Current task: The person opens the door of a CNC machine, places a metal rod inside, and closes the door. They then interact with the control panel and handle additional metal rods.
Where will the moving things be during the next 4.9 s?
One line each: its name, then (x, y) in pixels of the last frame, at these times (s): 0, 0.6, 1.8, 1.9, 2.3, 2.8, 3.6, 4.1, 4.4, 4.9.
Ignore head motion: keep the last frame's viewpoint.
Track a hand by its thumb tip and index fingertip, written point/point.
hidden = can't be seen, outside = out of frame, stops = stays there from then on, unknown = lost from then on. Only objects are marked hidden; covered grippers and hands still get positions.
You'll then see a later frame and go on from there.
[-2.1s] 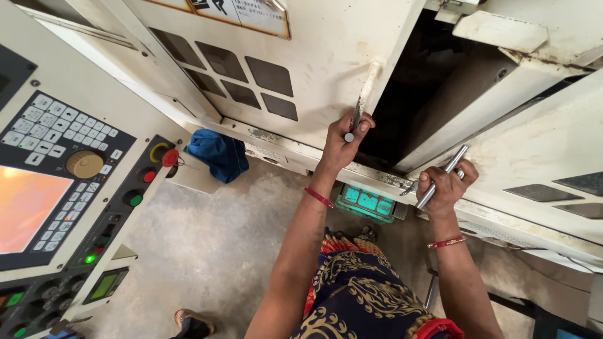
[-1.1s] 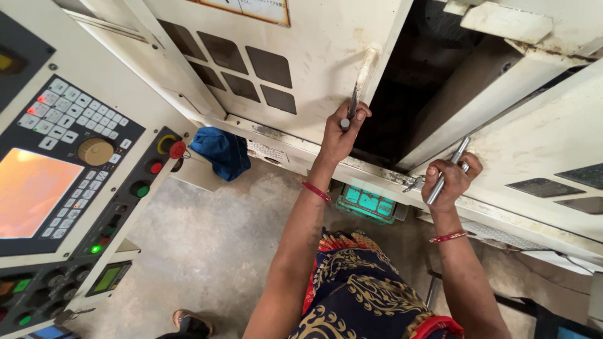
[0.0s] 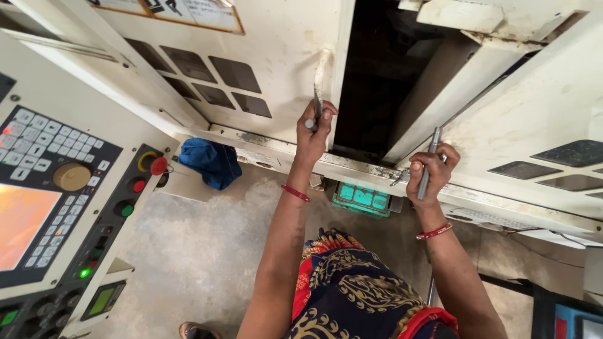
shiny steel rod: (429, 163) (428, 162) (427, 162) (427, 162) (428, 162) (427, 162) (430, 164) (467, 191) (442, 183) (438, 171)
right hand: (413, 161)/(413, 159) (411, 160)/(413, 158) (410, 159)/(412, 158) (409, 159)/(412, 159) (410, 159)/(413, 158) (411, 158)/(412, 158) (418, 161)/(415, 159) (467, 182)/(459, 164) (442, 160)/(440, 156) (447, 145)/(430, 160)

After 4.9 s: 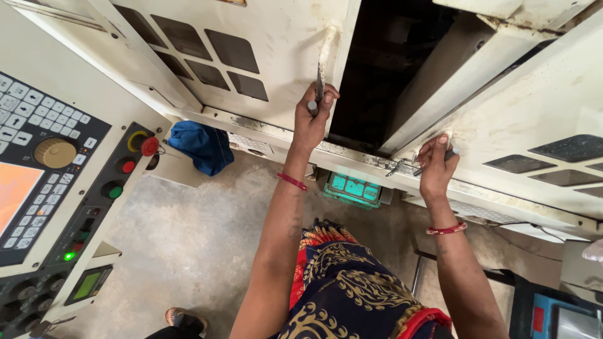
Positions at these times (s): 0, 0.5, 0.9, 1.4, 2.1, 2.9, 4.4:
cream sliding machine door with six windows, warning label and painted handle: (243, 45) (245, 45) (246, 45) (246, 45) (247, 43) (250, 43) (254, 30)
cream sliding machine door with windows and chrome handle: (528, 121) (536, 120) (540, 121) (539, 120) (541, 119) (540, 118) (571, 124)
steel rod with stepped end: (315, 103) (312, 105) (312, 105) (312, 105) (312, 105) (310, 107) (302, 116)
shiny steel rod: (435, 162) (442, 159) (446, 156) (446, 155) (445, 154) (443, 156) (423, 163)
left hand: (332, 93)/(334, 97) (331, 93)/(335, 97) (331, 92)/(335, 96) (332, 92)/(337, 97) (331, 92)/(336, 96) (330, 94)/(334, 97) (316, 101)/(318, 99)
right hand: (445, 136)/(428, 151) (443, 137)/(427, 150) (442, 138)/(426, 150) (442, 138)/(426, 150) (440, 137)/(427, 148) (438, 140)/(425, 150) (414, 146)/(417, 150)

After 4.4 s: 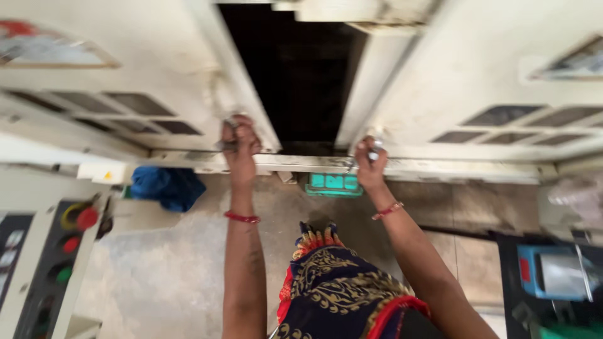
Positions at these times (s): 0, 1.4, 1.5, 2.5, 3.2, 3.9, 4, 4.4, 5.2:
cream sliding machine door with six windows, warning label and painted handle: (141, 85) (134, 86) (135, 86) (22, 75) outside stops
cream sliding machine door with windows and chrome handle: (490, 89) (489, 89) (486, 89) (536, 131) hidden hidden hidden hidden hidden
steel rod with stepped end: (234, 146) (227, 141) (228, 140) (136, 135) (222, 85) (225, 115) (226, 118) (227, 130) (222, 129)
shiny steel rod: (372, 155) (375, 156) (375, 156) (509, 157) (381, 147) (290, 141) (284, 111) (202, 9) (170, 5)
machined steel rod: hidden hidden hidden (188, 11) (188, 11) (191, 4) (220, 31) (229, 125) (220, 119)
left hand: (243, 128)/(247, 123) (221, 120)/(243, 119) (221, 118)/(244, 118) (107, 112)/(134, 108) (219, 79)/(214, 65) (201, 13)/(202, 12) (222, 37)/(223, 27) (226, 131)/(224, 112) (216, 126)/(210, 108)
right hand: (359, 142)/(363, 145) (364, 141)/(361, 151) (364, 141)/(362, 150) (527, 142)/(516, 134) (380, 162)/(379, 155) (295, 127)/(290, 124) (293, 101)/(288, 97) outside outside

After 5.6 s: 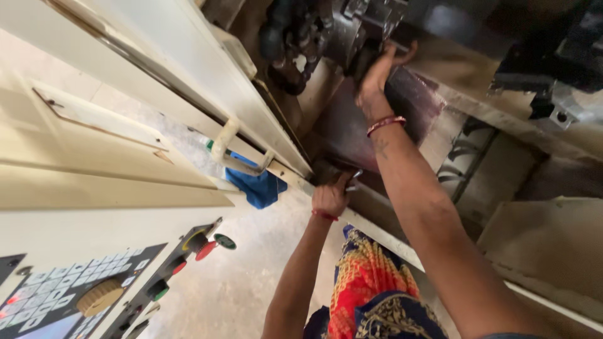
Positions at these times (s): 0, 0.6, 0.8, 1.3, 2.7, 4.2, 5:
steel rod with stepped end: (351, 188) (350, 187) (376, 220) (457, 322) outside hidden outside
machined steel rod: (355, 176) (354, 175) (353, 184) (444, 303) (511, 338) (430, 277) (431, 274)
left hand: (350, 187)/(356, 167) (350, 186)/(356, 166) (355, 188)/(356, 172) (463, 333)/(452, 303) outside/(538, 334) (440, 283)/(440, 266) (443, 280)/(441, 262)
right hand: (405, 14)/(398, 10) (400, 30)/(425, 30) (382, 91)/(413, 74) (448, 322)/(453, 305) outside unknown

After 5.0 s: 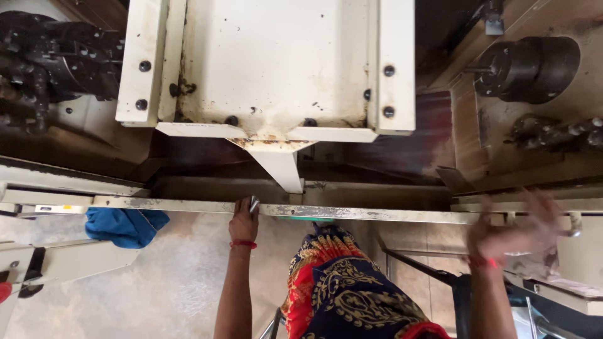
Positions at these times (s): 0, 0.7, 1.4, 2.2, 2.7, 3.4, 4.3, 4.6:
cream sliding machine door with six windows, warning label and painted handle: (57, 179) (57, 179) (57, 179) (57, 179) (24, 172) (71, 149) (176, 137) (189, 138)
cream sliding machine door with windows and chrome handle: (542, 200) (547, 200) (393, 195) (336, 193) (336, 196) (334, 204) (320, 220) (318, 219)
machined steel rod: (253, 204) (253, 204) (150, 265) (48, 324) outside (127, 195) (293, 208) (311, 209)
left hand: (258, 202)/(251, 191) (259, 199)/(252, 191) (160, 259)/(125, 252) (58, 315)/(1, 329) outside (140, 190)/(137, 182) (300, 216)/(300, 198) (313, 218)/(315, 202)
right hand: (498, 208)/(527, 195) (514, 210)/(493, 217) (354, 195)/(357, 193) (316, 187)/(319, 192) (308, 189)/(311, 192) (312, 186)/(315, 192) (309, 191)/(311, 184) (305, 198)/(307, 191)

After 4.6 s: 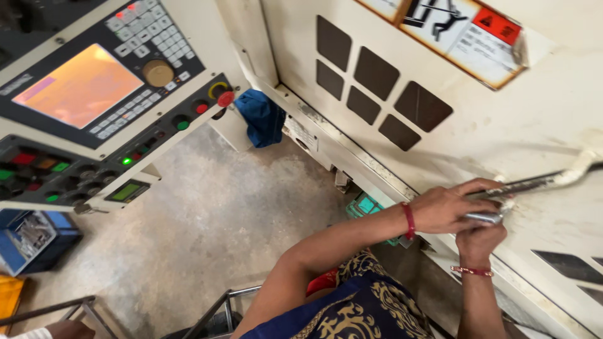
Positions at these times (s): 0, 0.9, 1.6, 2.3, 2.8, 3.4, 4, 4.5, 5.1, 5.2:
cream sliding machine door with six windows, warning label and painted handle: (424, 89) (435, 100) (431, 96) stops
cream sliding machine door with windows and chrome handle: (561, 226) outside (593, 263) stops
machined steel rod: (482, 218) (483, 222) (408, 213) (402, 214) (480, 145) (381, 218) (371, 224) (372, 216) (377, 221) (371, 219)
machined steel rod: hidden hidden (452, 228) (397, 233) (498, 141) (396, 221) (394, 234) (390, 230) (427, 217) (470, 228)
left hand: (475, 226)/(496, 214) (487, 233)/(500, 222) (421, 182)/(433, 189) (392, 192)/(408, 195) (381, 195)/(398, 198) (374, 212)/(384, 214) (365, 213)/(385, 213) (368, 214)/(388, 215) (371, 208)/(390, 205) (369, 206)/(387, 204)
right hand: (467, 206)/(472, 201) (462, 215)/(470, 200) (446, 232)/(468, 220) (398, 230)/(390, 233) (480, 182)/(459, 188) (403, 238)/(397, 226) (406, 253)/(399, 237) (404, 248)/(395, 237) (435, 242)/(427, 231) (467, 254)/(462, 236)

